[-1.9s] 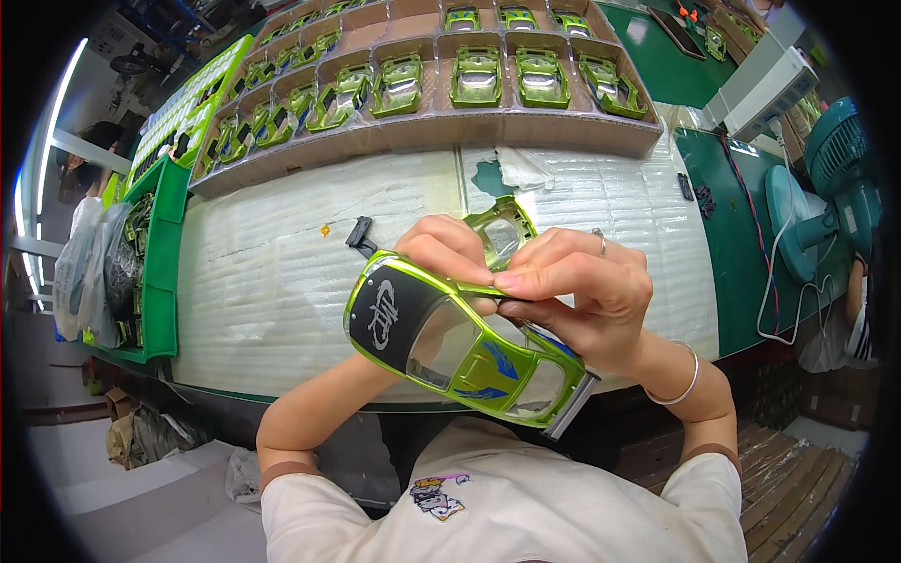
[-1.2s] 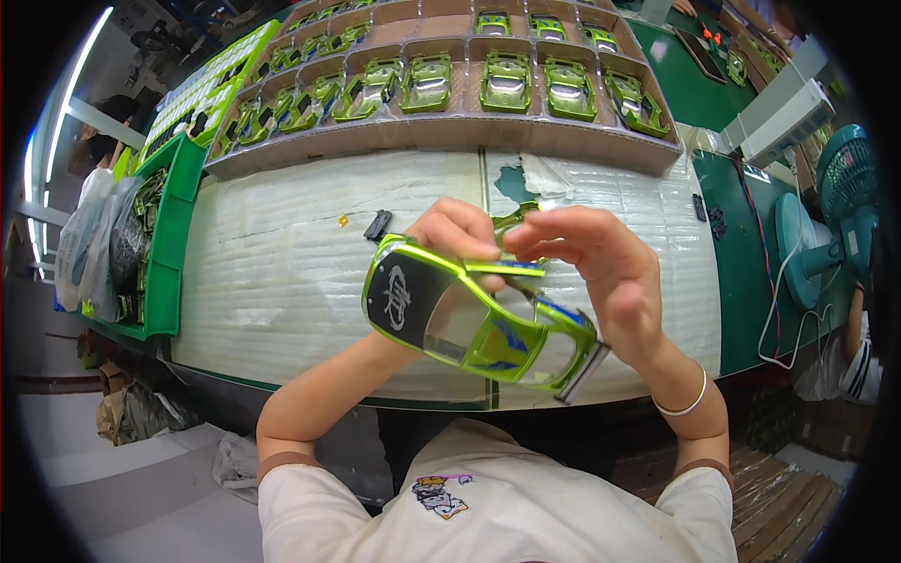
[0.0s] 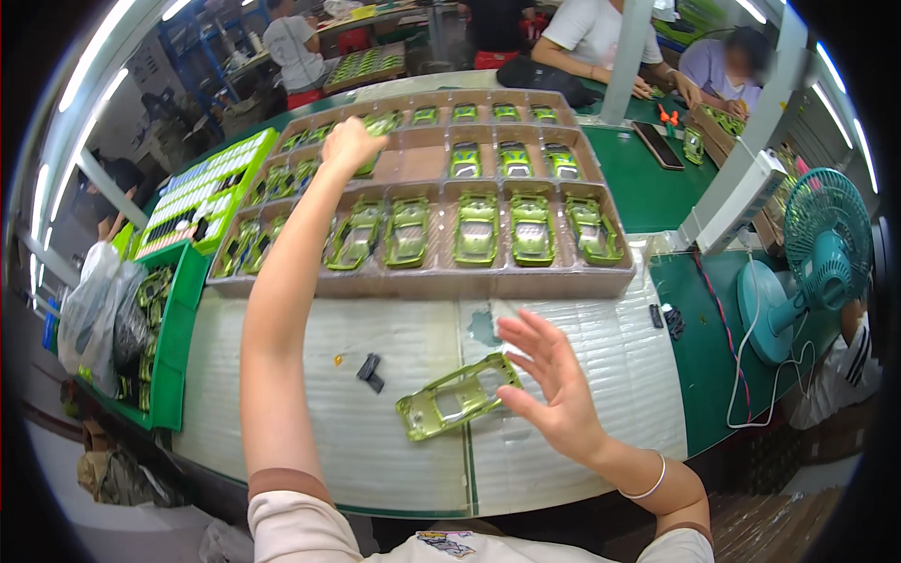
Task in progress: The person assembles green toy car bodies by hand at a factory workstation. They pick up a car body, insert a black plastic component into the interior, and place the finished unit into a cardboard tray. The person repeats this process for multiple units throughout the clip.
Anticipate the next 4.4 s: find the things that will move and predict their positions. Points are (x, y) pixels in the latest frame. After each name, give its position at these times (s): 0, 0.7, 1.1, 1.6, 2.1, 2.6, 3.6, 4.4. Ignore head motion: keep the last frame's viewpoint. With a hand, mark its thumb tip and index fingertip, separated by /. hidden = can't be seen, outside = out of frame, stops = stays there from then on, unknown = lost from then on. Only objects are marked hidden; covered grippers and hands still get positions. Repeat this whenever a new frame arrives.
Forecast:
green toy car body with black hood: (372, 132) (381, 161) stops
green toy car body with black hood: (466, 159) (476, 140) (627, 304) (591, 301) (576, 314) (571, 398) (546, 387) (532, 385)
black plastic door panel: (656, 315) (656, 315) (656, 315) (633, 331) (598, 354) (538, 388) (530, 351) (516, 357)
left hand: (386, 143)/(356, 133) (477, 151)/(439, 138) (573, 282)/(596, 260) (660, 310)/(660, 312) (695, 332)/(695, 322) (528, 384)/(512, 366) (500, 355)/(495, 350) (509, 349)/(496, 344)
right hand: (499, 393)/(523, 312) (525, 354)/(534, 302) (601, 304)/(571, 273) (564, 287)/(538, 273) (561, 322)/(548, 289) (524, 392)/(566, 340) (492, 422)/(526, 325) (478, 424)/(501, 361)

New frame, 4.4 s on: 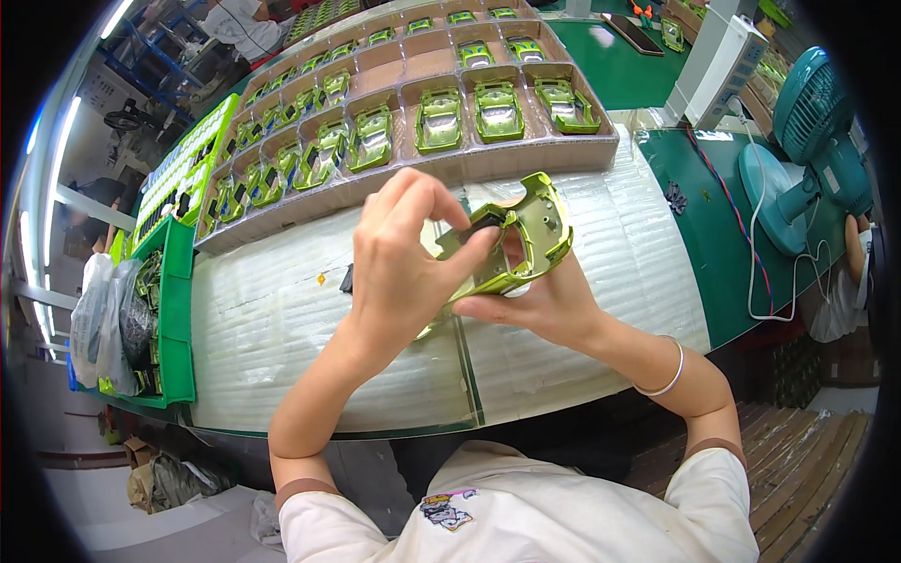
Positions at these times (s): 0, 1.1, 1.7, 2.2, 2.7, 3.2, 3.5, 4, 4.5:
green toy car body with black hood: (500, 246) (439, 271) (456, 295) (463, 310) (454, 281) (519, 169) (535, 142) (533, 162) (531, 188)
tiny black plastic clip: hidden hidden hidden hidden hidden hidden hidden (669, 189) (430, 194)
left hand: (479, 222)/(462, 217) (464, 236)/(422, 216) (489, 266)/(469, 236) (496, 274)/(482, 248) (477, 250)/(479, 215) (465, 122)/(461, 52) (675, 178)/(674, 166) (668, 195)/(651, 184) (418, 206)/(413, 191)
right hand: (458, 312)/(474, 238) (485, 261)/(492, 184) (485, 269)/(502, 250) (489, 272)/(508, 261) (494, 261)/(489, 227) (513, 198)/(496, 161) (530, 187)/(499, 163) (501, 185)/(489, 168) (500, 250)/(519, 135)

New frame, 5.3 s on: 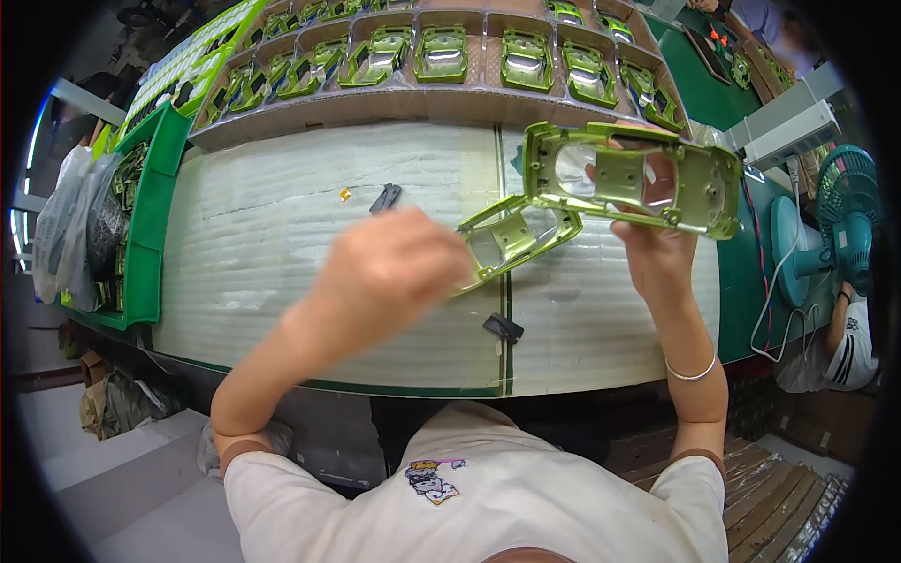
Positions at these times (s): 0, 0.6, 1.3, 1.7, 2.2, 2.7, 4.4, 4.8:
green toy car body with black hood: (629, 177) (616, 196) (565, 295) (543, 311) (553, 302) (550, 301) (555, 318) (557, 315)
black plastic door panel: (384, 198) (387, 202) (570, 325) (545, 336) (544, 324) (541, 327) (556, 349) (559, 349)
left hand: (456, 276)/(460, 263) (380, 209)/(373, 197) (512, 322)/(552, 306) (502, 326)/(534, 318) (502, 329)/(534, 318) (498, 327)/(535, 319) (507, 346)/(538, 345) (512, 359)/(544, 348)
right hand: (600, 229)/(647, 132) (579, 247)/(634, 130) (556, 315)/(580, 271) (530, 321)/(547, 297) (546, 327)/(553, 268) (530, 353)/(545, 267) (535, 369)/(555, 283) (532, 376)/(560, 273)

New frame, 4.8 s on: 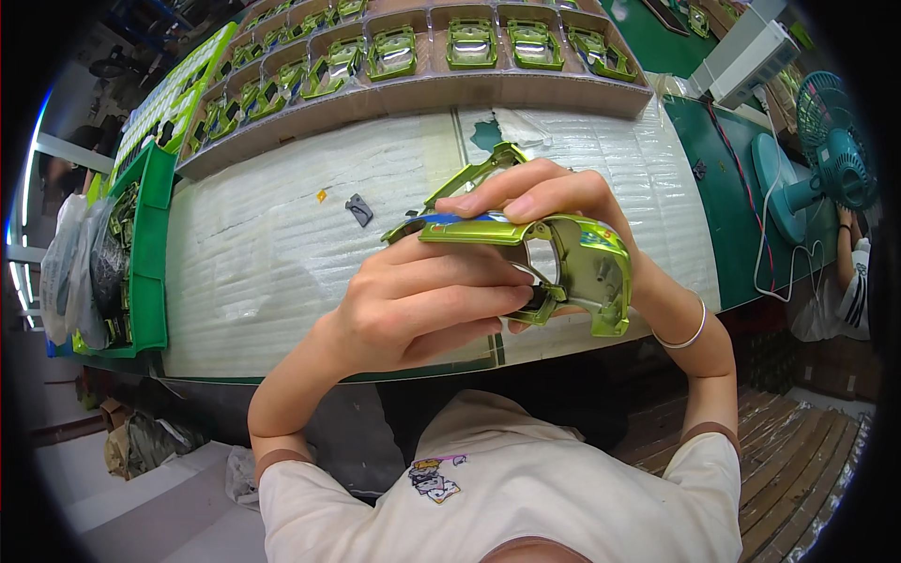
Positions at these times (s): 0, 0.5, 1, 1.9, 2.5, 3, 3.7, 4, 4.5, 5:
green toy car body with black hood: (518, 253) (518, 244) (520, 240) (515, 245) (511, 249) (513, 250) (517, 237) (543, 266) (563, 256) (563, 270)
black plastic door panel: (536, 297) (540, 293) (540, 292) (534, 302) (532, 305) (535, 307) (520, 283) hidden hidden hidden
left hand: (491, 314)/(516, 294) (485, 307)/(516, 286) (500, 313)/(519, 290) (504, 311)/(510, 295) (499, 321)/(510, 299) (502, 318)/(513, 302) (483, 297)/(497, 266) (481, 274)/(502, 194) (523, 349)/(515, 213) (521, 340)/(517, 230)
right hand: (509, 325)/(506, 207) (509, 333)/(513, 197) (507, 324)/(514, 197) (495, 319)/(514, 204) (494, 325)/(513, 210) (491, 324)/(521, 207) (499, 321)/(530, 180) (525, 242)/(482, 163) (532, 237)/(547, 206) (518, 261)/(553, 224)

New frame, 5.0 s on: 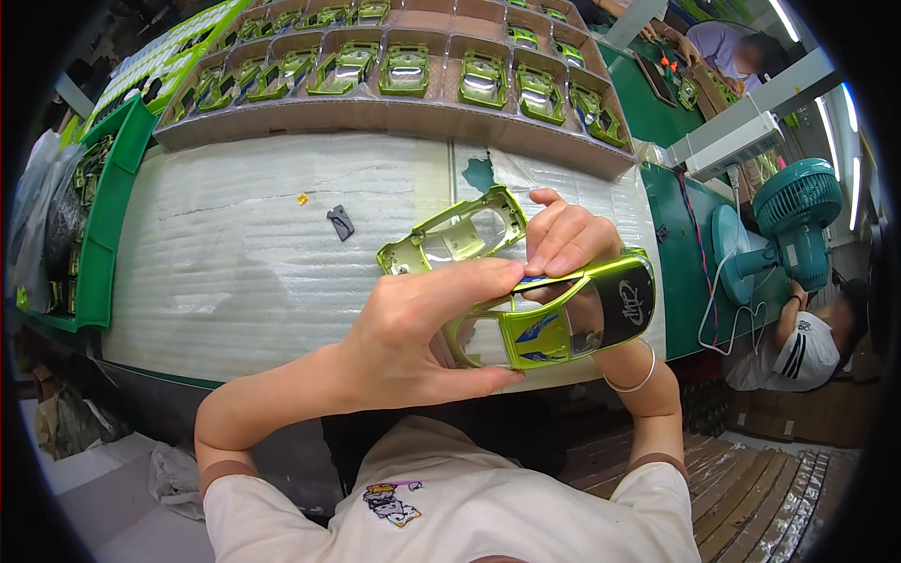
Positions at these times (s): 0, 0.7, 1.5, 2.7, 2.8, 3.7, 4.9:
green toy car body with black hood: (549, 317) (541, 318) (525, 301) (528, 295) (529, 300) (536, 308) (559, 296)
left hand: (497, 375)/(516, 275) (506, 370)/(516, 278) (503, 361)/(492, 267) (506, 374)/(482, 262) (508, 374)/(486, 264) (503, 377)/(499, 276) (493, 320)/(472, 240)
right hand: (508, 303)/(548, 275) (512, 317)/(550, 280) (523, 289)/(537, 255) (502, 290)/(532, 244) (495, 295)/(528, 246) (497, 298)/(527, 270) (515, 295)/(538, 236)

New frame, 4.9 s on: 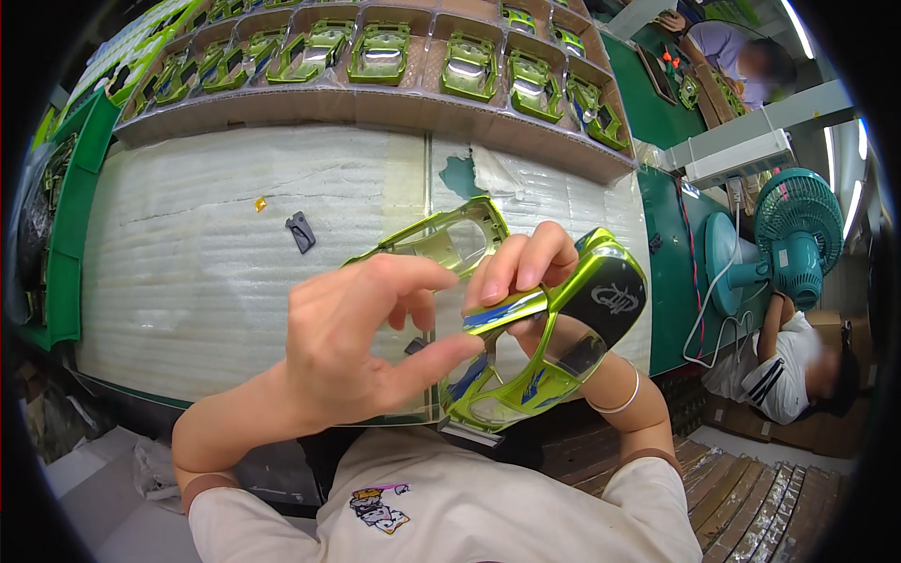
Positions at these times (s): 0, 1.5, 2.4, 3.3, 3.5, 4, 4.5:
green toy car body with black hood: (542, 338) (535, 334) (509, 324) (498, 22) outside outside outside
left hand: (465, 360)/(443, 272) (480, 380)/(456, 267) (471, 387)/(452, 250) (440, 84)/outside outside outside (525, 23)/outside
right hand: (492, 333)/(523, 267) (500, 309)/(499, 263) (487, 297)/(494, 230) (530, 243)/(550, 161) (511, 254)/(530, 173) (516, 262)/(534, 192) (544, 231)/(554, 181)

